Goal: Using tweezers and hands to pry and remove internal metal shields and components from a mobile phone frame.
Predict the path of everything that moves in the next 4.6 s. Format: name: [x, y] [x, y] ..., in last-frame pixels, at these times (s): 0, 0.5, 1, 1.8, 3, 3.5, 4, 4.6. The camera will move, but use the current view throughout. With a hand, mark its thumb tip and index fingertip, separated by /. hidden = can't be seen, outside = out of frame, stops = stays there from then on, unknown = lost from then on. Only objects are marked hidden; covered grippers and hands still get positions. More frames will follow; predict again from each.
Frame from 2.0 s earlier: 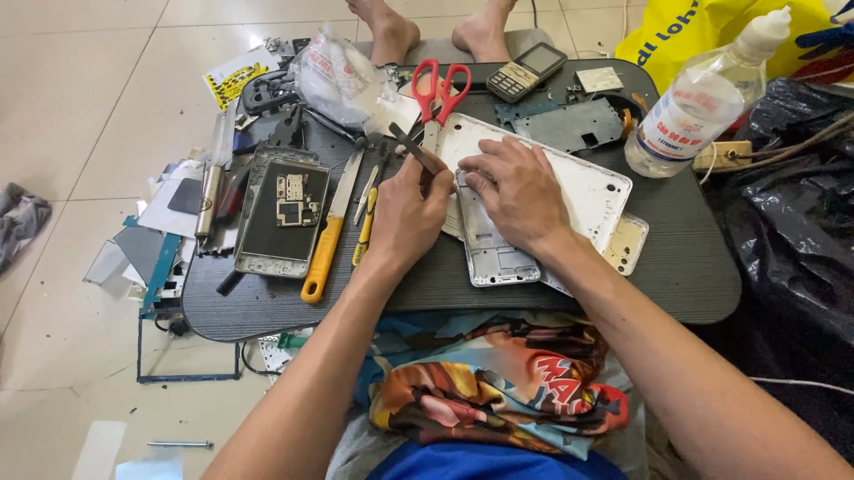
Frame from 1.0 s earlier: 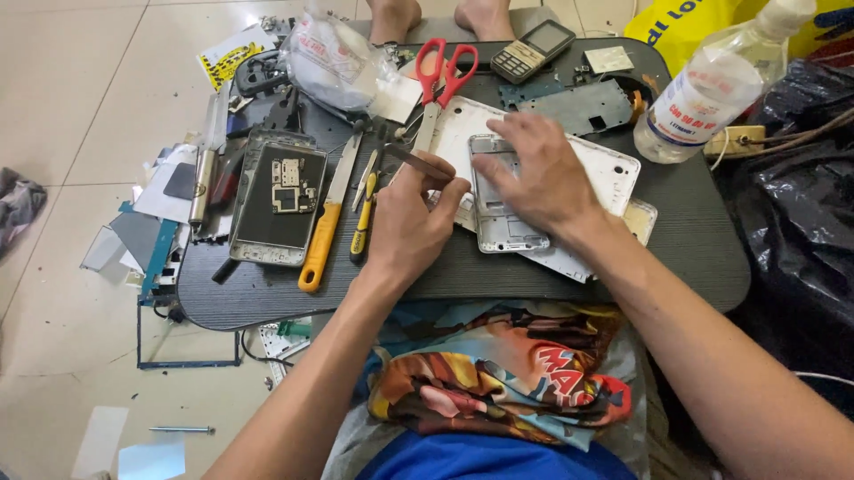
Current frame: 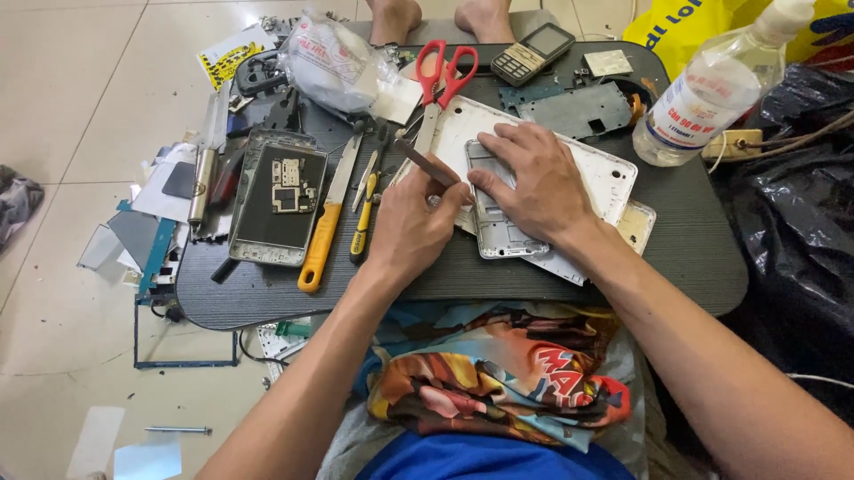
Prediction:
metal tweezers: [428, 165] [431, 163] [431, 162] [432, 161] [375, 129] [381, 172] [452, 152] [433, 155]
left hand: [465, 184]/[460, 187] [466, 185]/[460, 190] [466, 184]/[458, 186] [467, 183]/[463, 184] [397, 152]/[397, 152] [398, 154]/[404, 159] [442, 171]/[444, 167] [466, 158]/[462, 163]

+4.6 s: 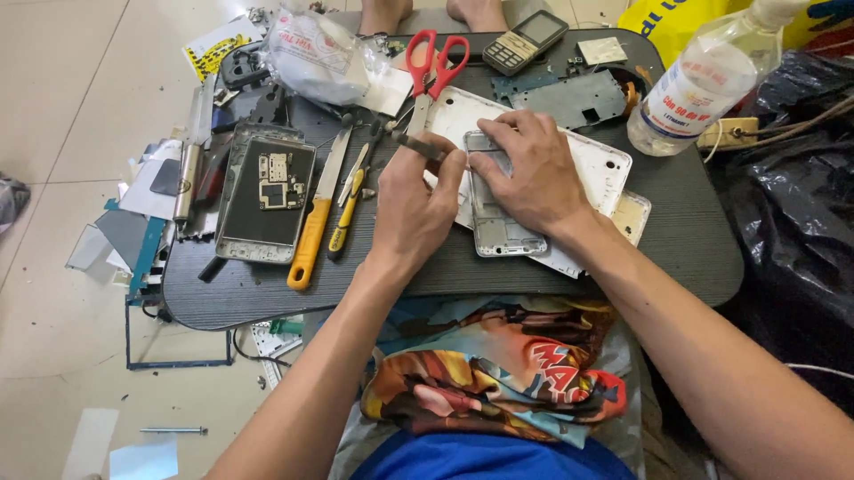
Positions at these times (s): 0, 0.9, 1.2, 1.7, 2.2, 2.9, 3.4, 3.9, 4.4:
right hand: [468, 153]/[478, 125] [466, 134]/[477, 134] [478, 129]/[478, 133] [471, 134]/[481, 138] stops

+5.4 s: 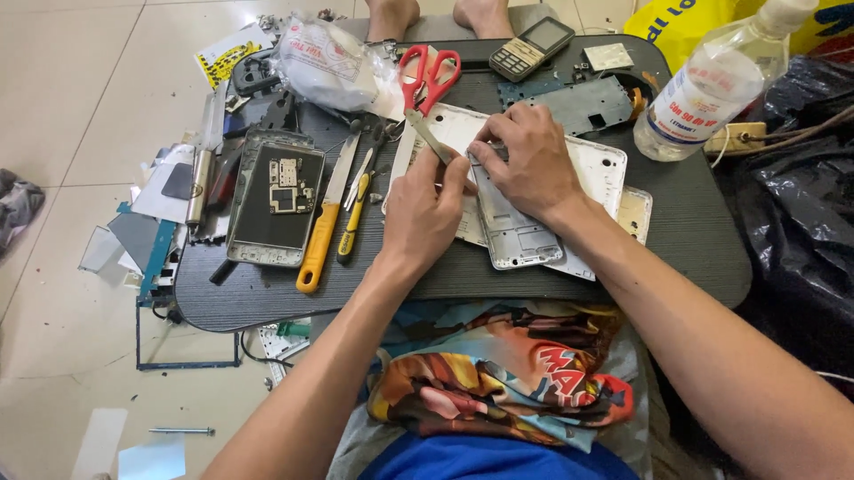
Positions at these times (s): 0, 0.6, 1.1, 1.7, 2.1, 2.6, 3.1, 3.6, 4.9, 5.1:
metal tweezers: [434, 141] [435, 142] [432, 142] [432, 144] [432, 146] [430, 142] [432, 142] [436, 142] [416, 167] [410, 166]
left hand: [462, 158]/[466, 170] [463, 154]/[466, 167] [462, 155]/[464, 164] [463, 155]/[465, 162] [461, 149]/[466, 157] [462, 152]/[464, 159] [464, 159]/[464, 164] [464, 154]/[470, 162] [447, 177]/[450, 172] [439, 176]/[443, 173]
right hand: [476, 140]/[481, 143] [477, 141]/[481, 143] [478, 142]/[482, 144] [478, 140]/[481, 142] [479, 141]/[482, 144] [477, 139]/[483, 143] [477, 141]/[483, 144] [478, 139]/[482, 142] [502, 189]/[527, 159] [539, 229]/[498, 173]

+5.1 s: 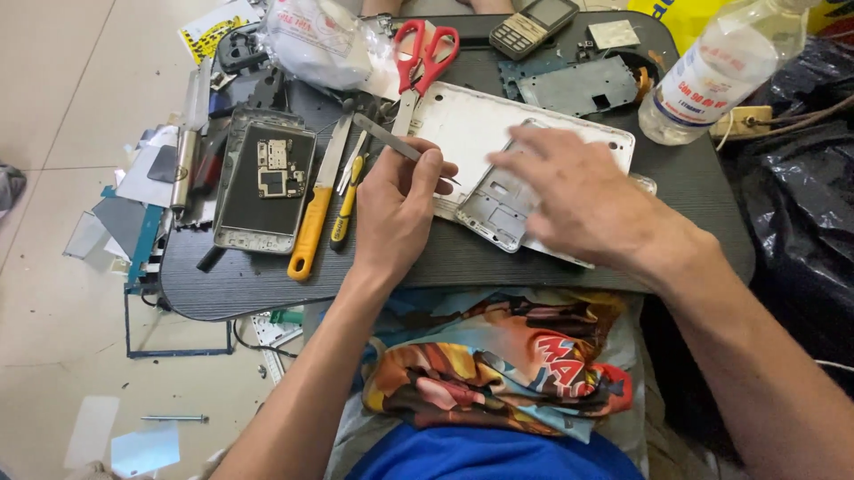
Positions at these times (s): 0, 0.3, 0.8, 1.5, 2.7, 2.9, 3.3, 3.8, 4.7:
metal tweezers: [404, 148] [406, 149] [384, 148] [420, 157] [471, 225] [473, 226] hidden hidden [479, 222]
silver phone frame: [518, 187] [544, 196] [535, 172] [517, 190] [513, 186] stops
left hand: [435, 159]/[440, 155] [440, 159]/[441, 156] [417, 148]/[419, 145] [461, 169]/[457, 165] [488, 200]/[487, 202] [484, 199]/[490, 203] [475, 194]/[492, 204] stops
right hand: [541, 214]/[498, 155] [529, 248]/[502, 168] [487, 211]/[520, 123] [468, 225]/[495, 149] [473, 193]/[516, 145] [474, 192]/[518, 145] [476, 188]/[518, 147] [470, 184]/[518, 148] [472, 181]/[519, 145]

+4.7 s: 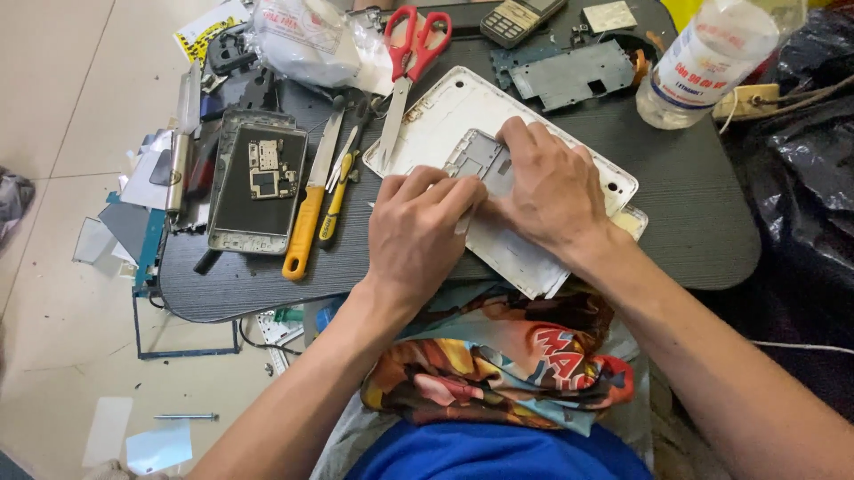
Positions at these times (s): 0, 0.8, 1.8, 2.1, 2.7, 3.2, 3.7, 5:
metal tweezers: [464, 220] [464, 221] [461, 221] [457, 220] [451, 215] [449, 215] [391, 140] [396, 156]
silver phone frame: [504, 177] [503, 177] [501, 178] [500, 180] [500, 175] [500, 178] [490, 192] [495, 178]
left hand: [455, 190]/[477, 200] [455, 191]/[477, 201] [473, 191]/[475, 197] [470, 193]/[472, 200] [476, 191]/[471, 196] [476, 193]/[470, 196] [439, 144]/[432, 144] [436, 167]/[428, 171]
right hand: [459, 178]/[506, 139] [457, 186]/[504, 138] [463, 190]/[502, 141] [463, 190]/[502, 141] [460, 188]/[503, 135] [458, 192]/[501, 139] [458, 241]/[450, 165] [492, 207]/[519, 98]

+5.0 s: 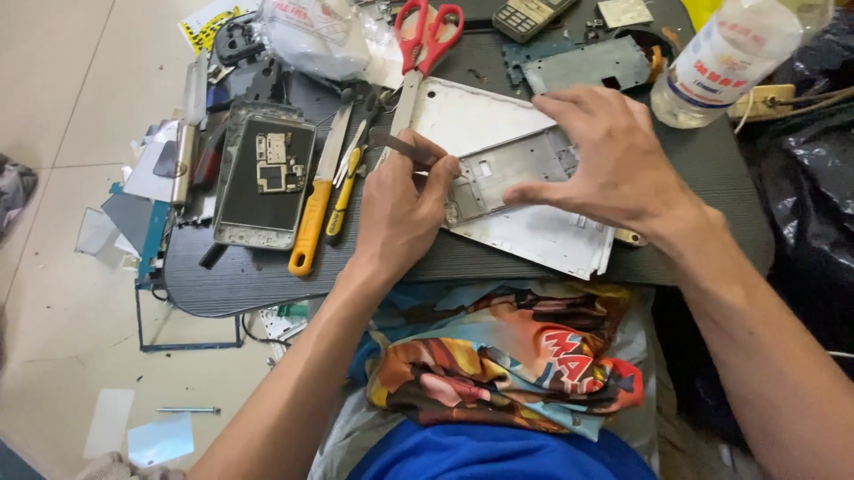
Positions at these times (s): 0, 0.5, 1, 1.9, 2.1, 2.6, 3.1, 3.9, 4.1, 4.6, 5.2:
metal tweezers: [412, 151] [393, 168] [486, 154] stops
silver phone frame: [510, 176] [518, 161] [529, 147] [596, 103] [582, 115] [545, 124] [548, 134] [496, 148] [488, 159] stops
white tablet back cover: [516, 176] [516, 176] [505, 182] [534, 169] [530, 177] [543, 179] stops
small dark phone component: hidden hidden hidden hidden hidden hidden [408, 148] [491, 152] [489, 149] hidden hidden
left hand: [452, 164]/[443, 167] [415, 141]/[407, 146] [474, 169]/[443, 139] [480, 180]/[462, 147] [479, 191]/[464, 166] [395, 151]/[426, 129] [402, 161]/[420, 144] [480, 162]/[489, 160] [485, 150]/[480, 152] [484, 154]/[480, 165] [486, 161]/[482, 169]
right hand: [506, 206]/[537, 95] [512, 201]/[578, 130] [514, 180]/[596, 126] [554, 141]/[662, 102] [575, 136]/[649, 111] [564, 131]/[608, 123] [567, 136]/[609, 125] [541, 158]/[537, 146] [533, 167]/[523, 143] [537, 172]/[523, 154] [536, 171]/[523, 153]

